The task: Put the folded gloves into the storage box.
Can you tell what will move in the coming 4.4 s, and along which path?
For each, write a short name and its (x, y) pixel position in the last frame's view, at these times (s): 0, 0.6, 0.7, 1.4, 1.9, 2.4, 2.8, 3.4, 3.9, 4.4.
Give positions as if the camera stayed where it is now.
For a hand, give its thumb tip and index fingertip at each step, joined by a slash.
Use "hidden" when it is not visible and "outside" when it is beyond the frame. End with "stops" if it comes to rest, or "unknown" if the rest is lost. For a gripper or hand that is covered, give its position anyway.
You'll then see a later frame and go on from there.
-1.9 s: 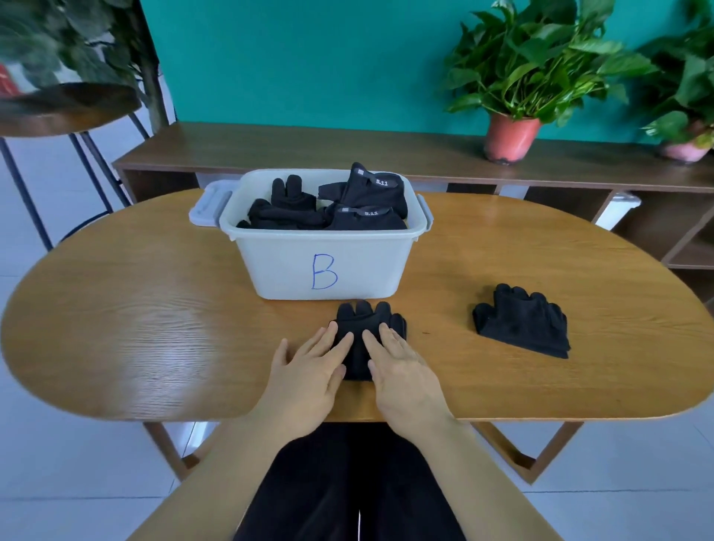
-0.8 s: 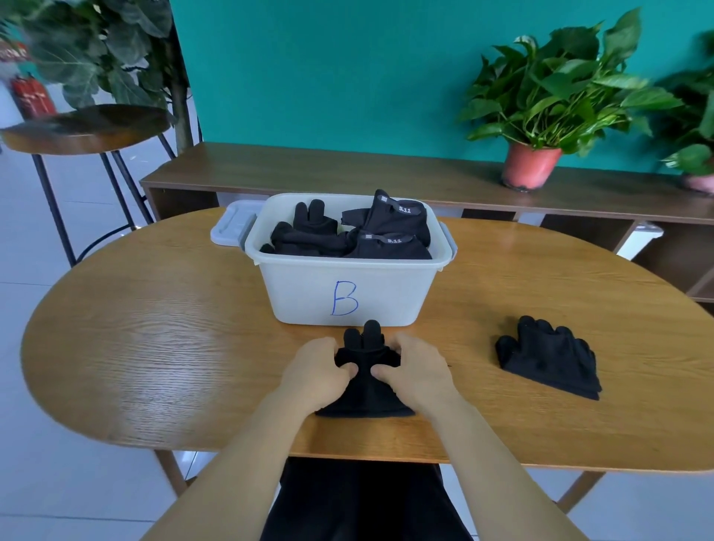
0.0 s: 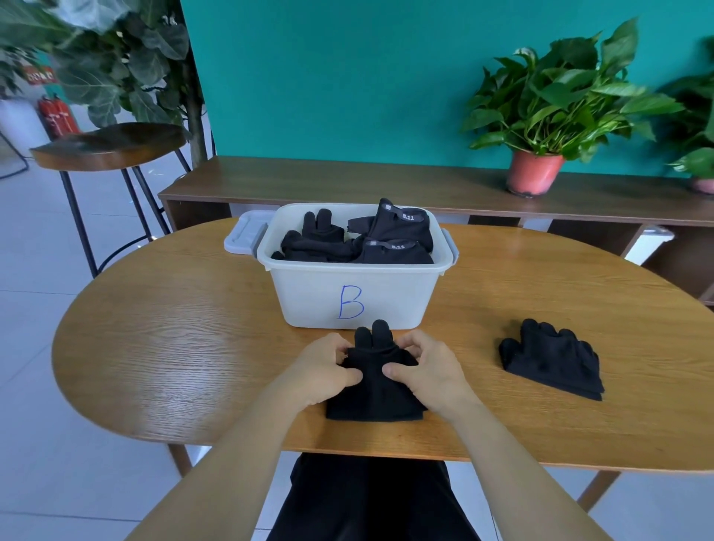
folded black gloves: (375, 382) (384, 381) (385, 371) (322, 169) (314, 245) (316, 248) stops
left hand: (357, 375)/(356, 354) (363, 381)/(363, 358) (360, 369)/(366, 349) (305, 166)/(299, 165) (296, 234)/(295, 220) (299, 234)/(294, 210) (285, 260)/(310, 238) (288, 261)/(316, 232) (432, 275)/(448, 252) (539, 345)/(545, 320)
right hand: (382, 369)/(390, 350) (393, 368)/(399, 346) (396, 358)/(402, 336) (330, 158)/(345, 142) (321, 233)/(333, 223) (331, 240)/(339, 219) (332, 265)/(319, 231) (339, 264)/(328, 236) (481, 286)/(472, 257) (578, 355)/(577, 327)

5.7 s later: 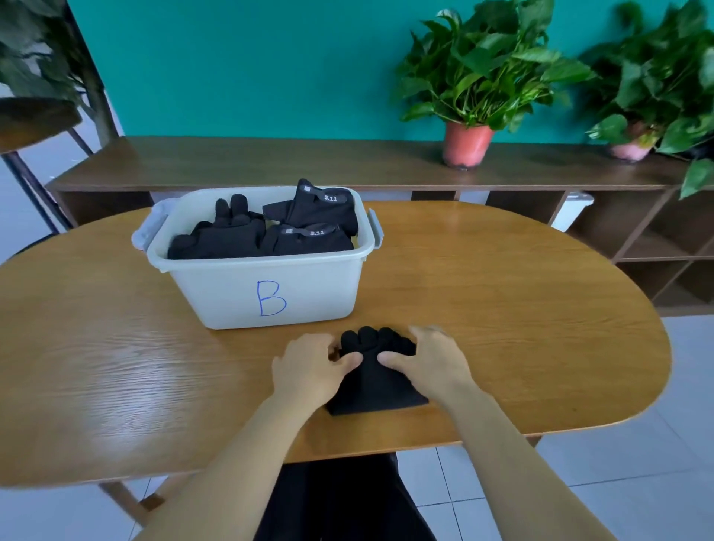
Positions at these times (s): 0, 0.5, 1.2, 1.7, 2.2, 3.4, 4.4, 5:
folded black gloves: (374, 375) (374, 375) (381, 364) (311, 245) (229, 142) (234, 204) (241, 220) (234, 219)
left hand: (358, 349)/(341, 354) (361, 357)/(346, 362) (371, 337)/(368, 337) (295, 213)/(291, 219) (215, 119)/(209, 126) (211, 180)/(198, 167) (226, 216)/(238, 193) (206, 226)/(228, 224)
right hand: (380, 351)/(401, 335) (376, 358)/(383, 348) (385, 347)/(384, 330) (320, 225)/(316, 207) (236, 128)/(238, 119) (247, 190)/(254, 168) (255, 216)/(245, 194) (242, 222)/(232, 213)

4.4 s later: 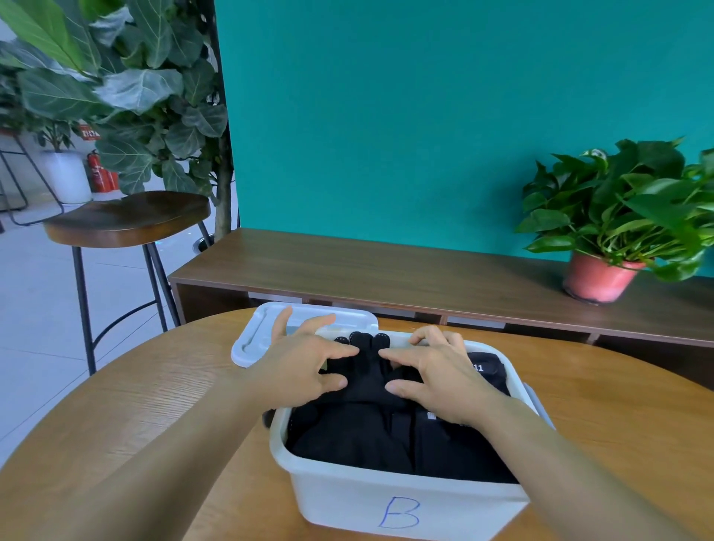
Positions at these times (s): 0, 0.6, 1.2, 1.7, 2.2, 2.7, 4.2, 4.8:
folded black gloves: (364, 374) (355, 369) (359, 376) (390, 381) (356, 363) (351, 366) (529, 401) (529, 401)
white storage box marked B: (404, 480) (404, 480) (404, 480) (404, 480) (399, 469) (395, 463) (577, 482) (577, 482)
left hand: (349, 367)/(364, 338) (324, 376)/(345, 371) (335, 378)/(365, 349) (381, 370)/(395, 345) (405, 399)/(407, 364) (399, 402)/(405, 369) outside/(551, 413) (438, 524)/(382, 391)
right hand: (384, 376)/(373, 343) (371, 385)/(354, 363) (375, 389)/(367, 357) (414, 382)/(415, 338) (408, 404)/(420, 362) (409, 418)/(418, 374) (663, 505)/(651, 439) (467, 477)/(484, 396)

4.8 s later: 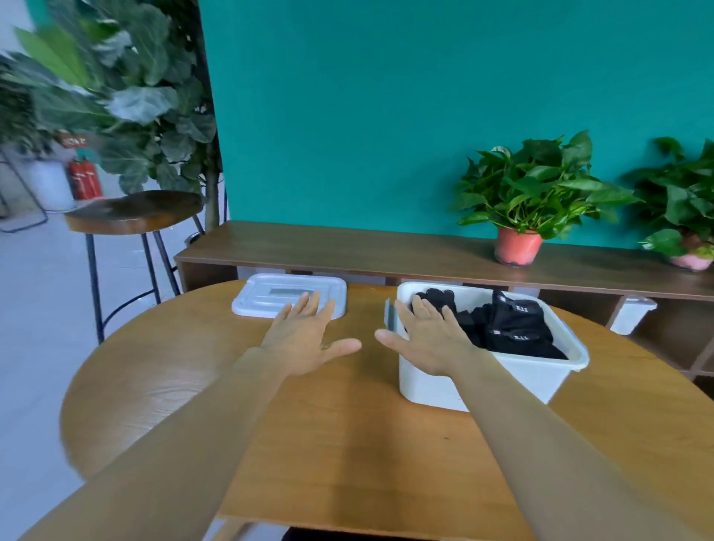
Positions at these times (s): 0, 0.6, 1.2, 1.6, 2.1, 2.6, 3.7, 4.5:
pale blue plastic lid: (290, 294) (290, 294) (291, 293) (287, 298) (269, 259) (395, 256) (492, 317) (487, 319)
left hand: (359, 343)/(335, 295) (291, 327)/(268, 289) (283, 319)/(259, 283) (281, 324)/(254, 285) (261, 290)/(233, 270) (390, 287)/(353, 250) (502, 353)/(438, 322) (496, 343)/(456, 297)
right hand: (380, 329)/(398, 297) (304, 322)/(330, 287) (301, 319)/(331, 293) (299, 321)/(324, 295) (285, 286)/(314, 259) (415, 287)/(444, 264) (524, 351)/(537, 330) (522, 343)/(529, 311)

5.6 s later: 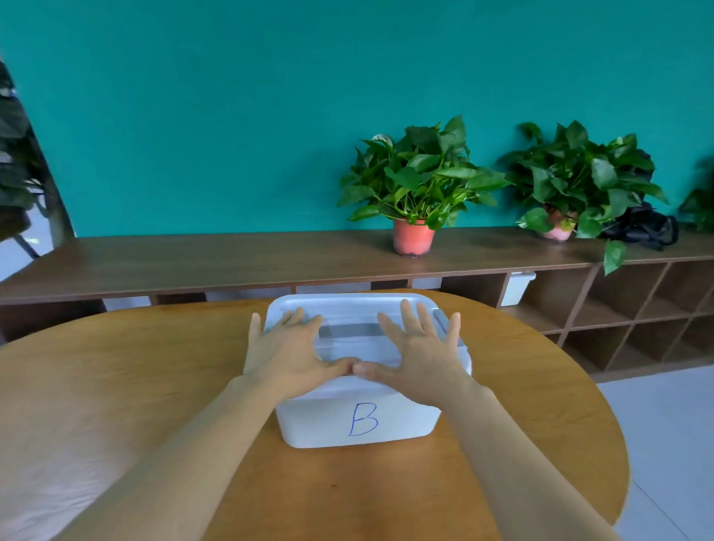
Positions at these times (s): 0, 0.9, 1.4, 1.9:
white storage box marked B: (361, 402) (361, 406) (354, 401) (258, 363)
pale blue plastic lid: (359, 336) (357, 338) (352, 337) (255, 307)
left hand: (361, 359)/(325, 314) (327, 363)/(300, 313) (320, 387)/(294, 327) (218, 349)/(199, 304)
right hand: (355, 361)/(380, 308) (331, 377)/(353, 319) (376, 388)/(411, 318) (272, 345)/(313, 294)

